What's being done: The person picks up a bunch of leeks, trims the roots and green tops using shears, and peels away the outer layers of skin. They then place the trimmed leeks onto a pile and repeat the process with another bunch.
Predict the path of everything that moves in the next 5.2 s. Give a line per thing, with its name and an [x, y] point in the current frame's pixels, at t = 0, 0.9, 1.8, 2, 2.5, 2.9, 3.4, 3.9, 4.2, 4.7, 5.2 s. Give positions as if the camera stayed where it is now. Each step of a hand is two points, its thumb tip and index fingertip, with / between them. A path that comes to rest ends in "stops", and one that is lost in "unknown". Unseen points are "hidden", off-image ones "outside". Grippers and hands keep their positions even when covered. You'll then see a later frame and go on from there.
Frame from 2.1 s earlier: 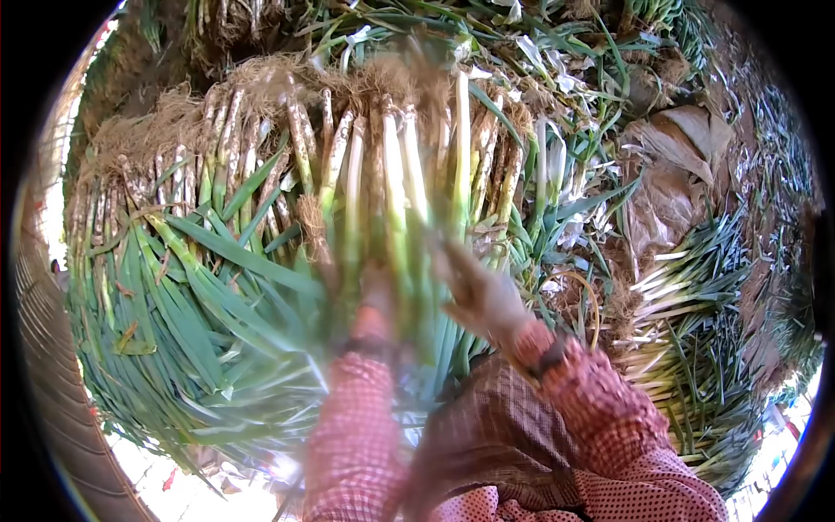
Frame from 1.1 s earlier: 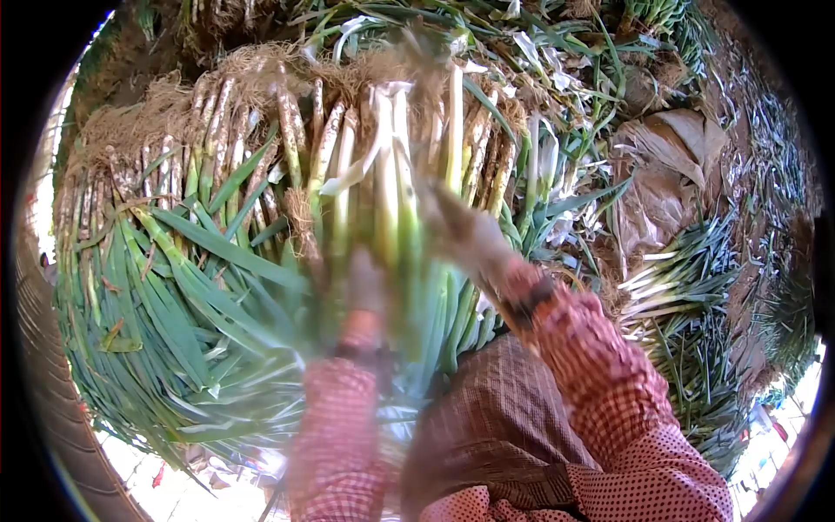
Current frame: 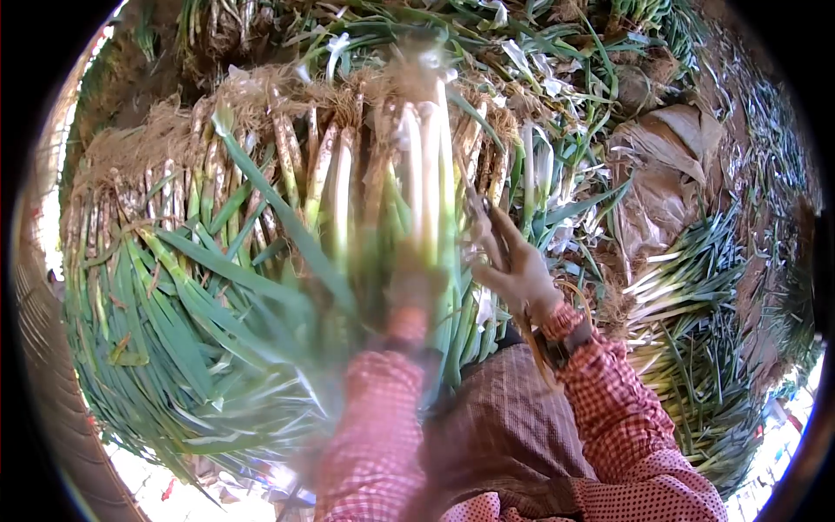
metal shears: [480, 224] [402, 280] [425, 236] [442, 267] [440, 333] [444, 318] [437, 324] [435, 335] [412, 284] [439, 255] [446, 220]
pair of white-stemmed leeks: [423, 222] [434, 246] stops
leek with muddy skin: [373, 189] [365, 210] [390, 222] [399, 200] [388, 218] [388, 216] [379, 220] [372, 229] [370, 229] [371, 219] [440, 210]
left hand: [439, 265]/[411, 249] [376, 249]/[355, 239] [384, 275]/[384, 257] [412, 256]/[384, 237] [399, 258]/[378, 249] [406, 260]/[381, 257] [409, 264]/[382, 265] [395, 275]/[387, 256] [393, 273]/[390, 255] [396, 259]/[379, 246] [423, 260]/[399, 252]
right hand: [476, 272]/[494, 209] [417, 319]/[418, 264] [429, 292]/[441, 224] [445, 335]/[464, 253] [445, 376]/[451, 311] [449, 366]/[454, 302] [454, 370]/[448, 302] [452, 379]/[444, 310] [421, 330]/[426, 268] [438, 316]/[460, 238] [447, 272]/[457, 211]

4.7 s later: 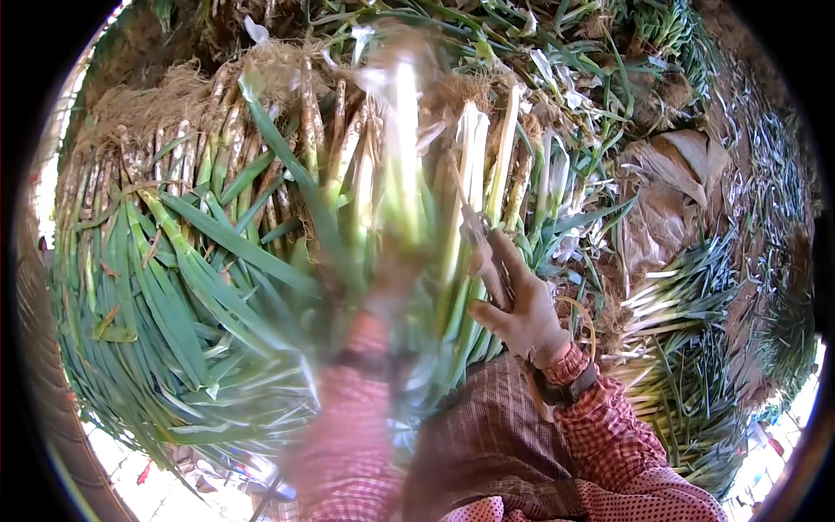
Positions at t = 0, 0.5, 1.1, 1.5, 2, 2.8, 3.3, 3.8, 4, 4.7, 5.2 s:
metal shears: [480, 245] [483, 213] [478, 215] [470, 227] [471, 248] [497, 200] [510, 255] [489, 251] [484, 305] [483, 302] [474, 255]
leek with roots: [363, 215] [363, 215] [363, 215] [363, 215] [363, 215] [363, 215] [363, 215] [363, 215] [363, 215] [441, 186] [445, 188]
leek with muddy skin: [408, 202] [468, 204] [468, 180] [468, 180] [468, 180] hidden hidden hidden hidden hidden hidden
left hand: [425, 248]/[403, 234] [442, 254]/[417, 243] [419, 190]/[414, 192] [345, 53]/[334, 61] [436, 204]/[414, 203] [468, 238]/[460, 227] [398, 95]/[406, 103] [446, 223]/[434, 217] [454, 231]/[439, 224] [445, 242]/[423, 235] [450, 243]/[428, 239]
right hand: [475, 306]/[500, 231] [482, 264]/[492, 206] [501, 261]/[495, 216] [492, 272]/[489, 220] [480, 291]/[481, 231] [485, 242]/[512, 186] [505, 302]/[524, 237] [478, 287]/[500, 238] [484, 345]/[499, 289] [480, 333]/[495, 265] [471, 291]/[490, 225]

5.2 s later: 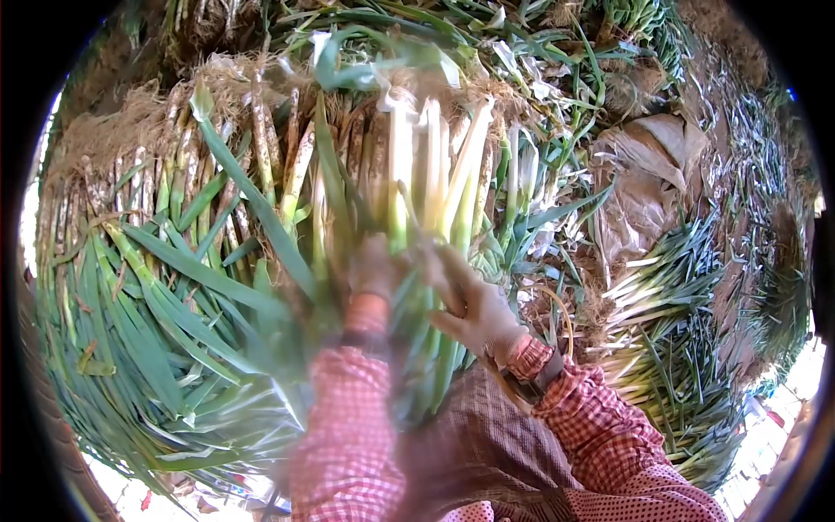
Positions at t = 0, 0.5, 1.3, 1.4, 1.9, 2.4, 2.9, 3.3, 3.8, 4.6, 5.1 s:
metal shears: [433, 266] [436, 249] [400, 226] [407, 259] [423, 377] [403, 362] [402, 263] [412, 301] [439, 266] [482, 252] [439, 311]
long slender peeled leek: [466, 209] [486, 203] [487, 216] stops
leek with roots: [399, 196] [458, 188] [442, 207] stops
thick leek with loose skin: hidden hidden [345, 244] [350, 252] [326, 280] [334, 277] [343, 264] [342, 267] [341, 258] [353, 221] [353, 221]
long leafy leek: hidden hidden hidden hidden hidden hidden hidden hidden hidden [413, 180] [377, 207]
left hand: [411, 253]/[389, 250] [433, 265]/[427, 261] [381, 278]/[353, 270] [391, 280]/[365, 271] [317, 343]/[310, 342] [360, 318]/[336, 313] [378, 307]/[356, 298] [379, 323]/[371, 310] [357, 315]/[345, 311] [309, 350]/[291, 336] [348, 232]/[341, 231]
right hand: [433, 304]/[448, 233] [441, 296]/[445, 228] [399, 271]/[413, 209] [419, 307]/[417, 234] [437, 412]/[430, 346] [413, 389]/[409, 325] [403, 305]/[414, 237] [416, 341]/[420, 270] [434, 310]/[450, 242] [485, 307]/[494, 245] [440, 355]/[449, 284]

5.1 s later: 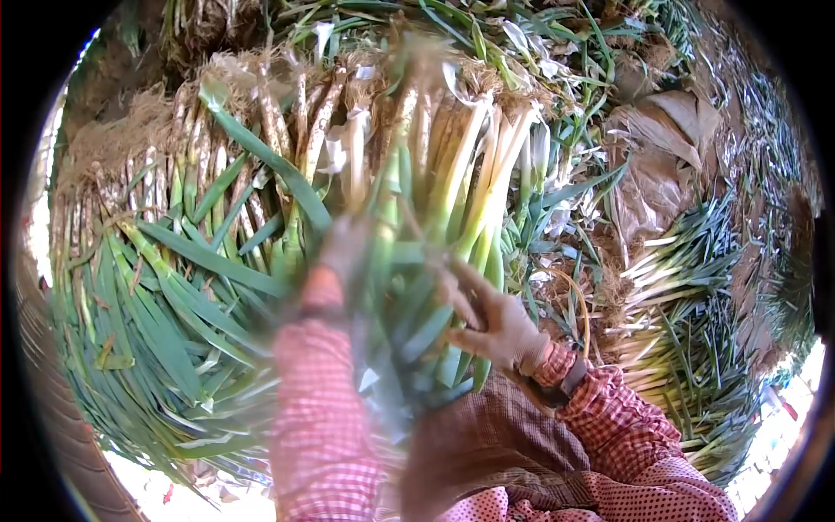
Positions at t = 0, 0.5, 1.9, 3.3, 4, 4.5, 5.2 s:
metal shears: [451, 287] [418, 234] [422, 158] [416, 192] [416, 219] [435, 208] [405, 193]
long leafy leek: [389, 189] [391, 188] [406, 206] [387, 233] [308, 169] [397, 240] [356, 253]
left hand: [361, 215]/[355, 214] [379, 253]/[356, 230] [410, 240]/[396, 232] [403, 297]/[388, 273] [354, 228]/[321, 195] [411, 305]/[391, 284] [404, 318]/[417, 295]
right hand: [453, 331]/[460, 261] [419, 270]/[434, 210] [416, 193]/[430, 142] [415, 236]/[431, 174] [427, 269]/[432, 191] [430, 245]/[445, 190] [406, 239]/[423, 182]

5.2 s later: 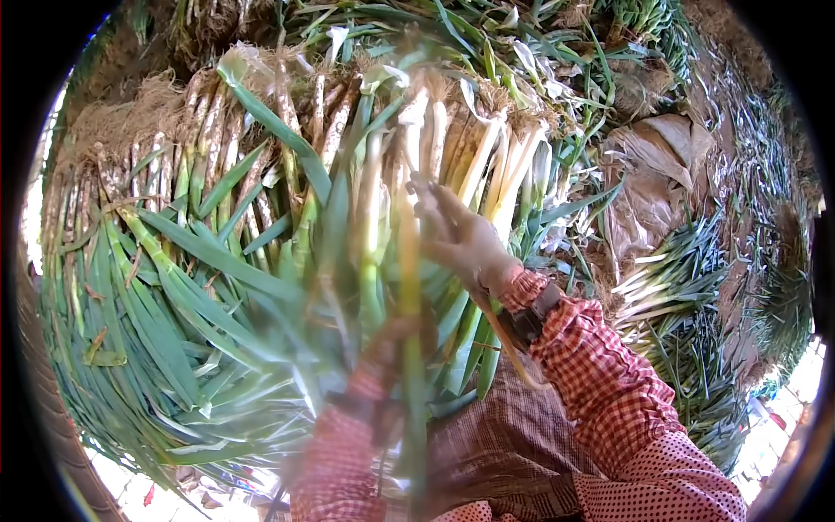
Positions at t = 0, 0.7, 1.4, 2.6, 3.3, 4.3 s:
metal shears: [425, 202] [352, 287] [384, 298] [373, 223] [412, 240] [427, 237]
long leafy leek: [408, 254] [428, 203] stops
brown-speckled leek: [331, 144] [331, 144] [332, 203] [333, 254] [431, 197] [431, 197]
left hand: [421, 324]/[432, 303] [346, 273]/[336, 266] [336, 251]/[314, 244] [340, 337]/[352, 326] [425, 290]/[395, 257] [392, 223]/[380, 209]
right hand: [426, 247]/[442, 193] [379, 328]/[367, 262] [389, 340]/[393, 272] [373, 268]/[383, 207] [428, 281]/[425, 222] [439, 289]/[438, 229]

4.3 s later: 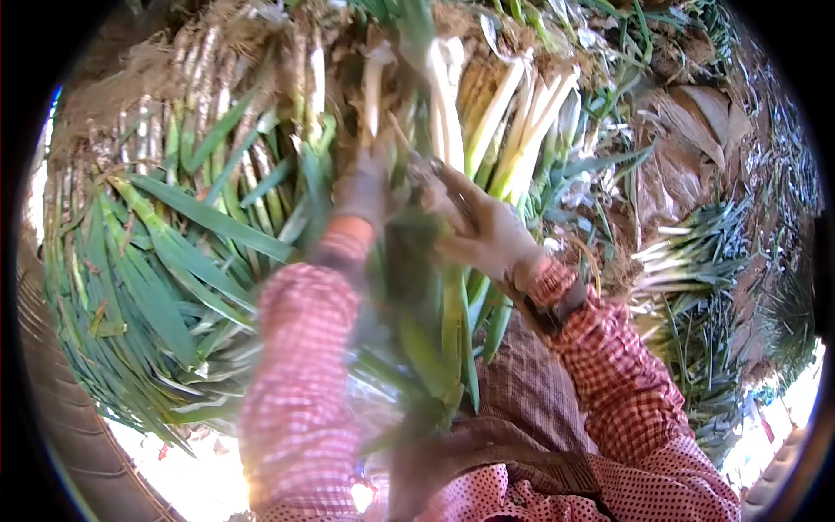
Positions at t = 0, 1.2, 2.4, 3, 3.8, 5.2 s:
metal shears: [433, 185] [366, 225] [342, 173] [359, 114] [355, 121] [411, 276]
slim green-topped leek: [317, 111] [317, 111] [298, 163] [311, 185] [325, 178] [281, 181]
left hand: [397, 167]/[384, 151] [246, 194]/[234, 183] [325, 220]/[306, 202] [338, 246]/[327, 223] [343, 215]/[348, 220] [336, 241]/[307, 214]
right hand: [443, 245]/[447, 175] [390, 259]/[374, 196] [351, 220]/[356, 157] [356, 146]/[367, 98] [361, 150]/[369, 102] [432, 322]/[417, 240]

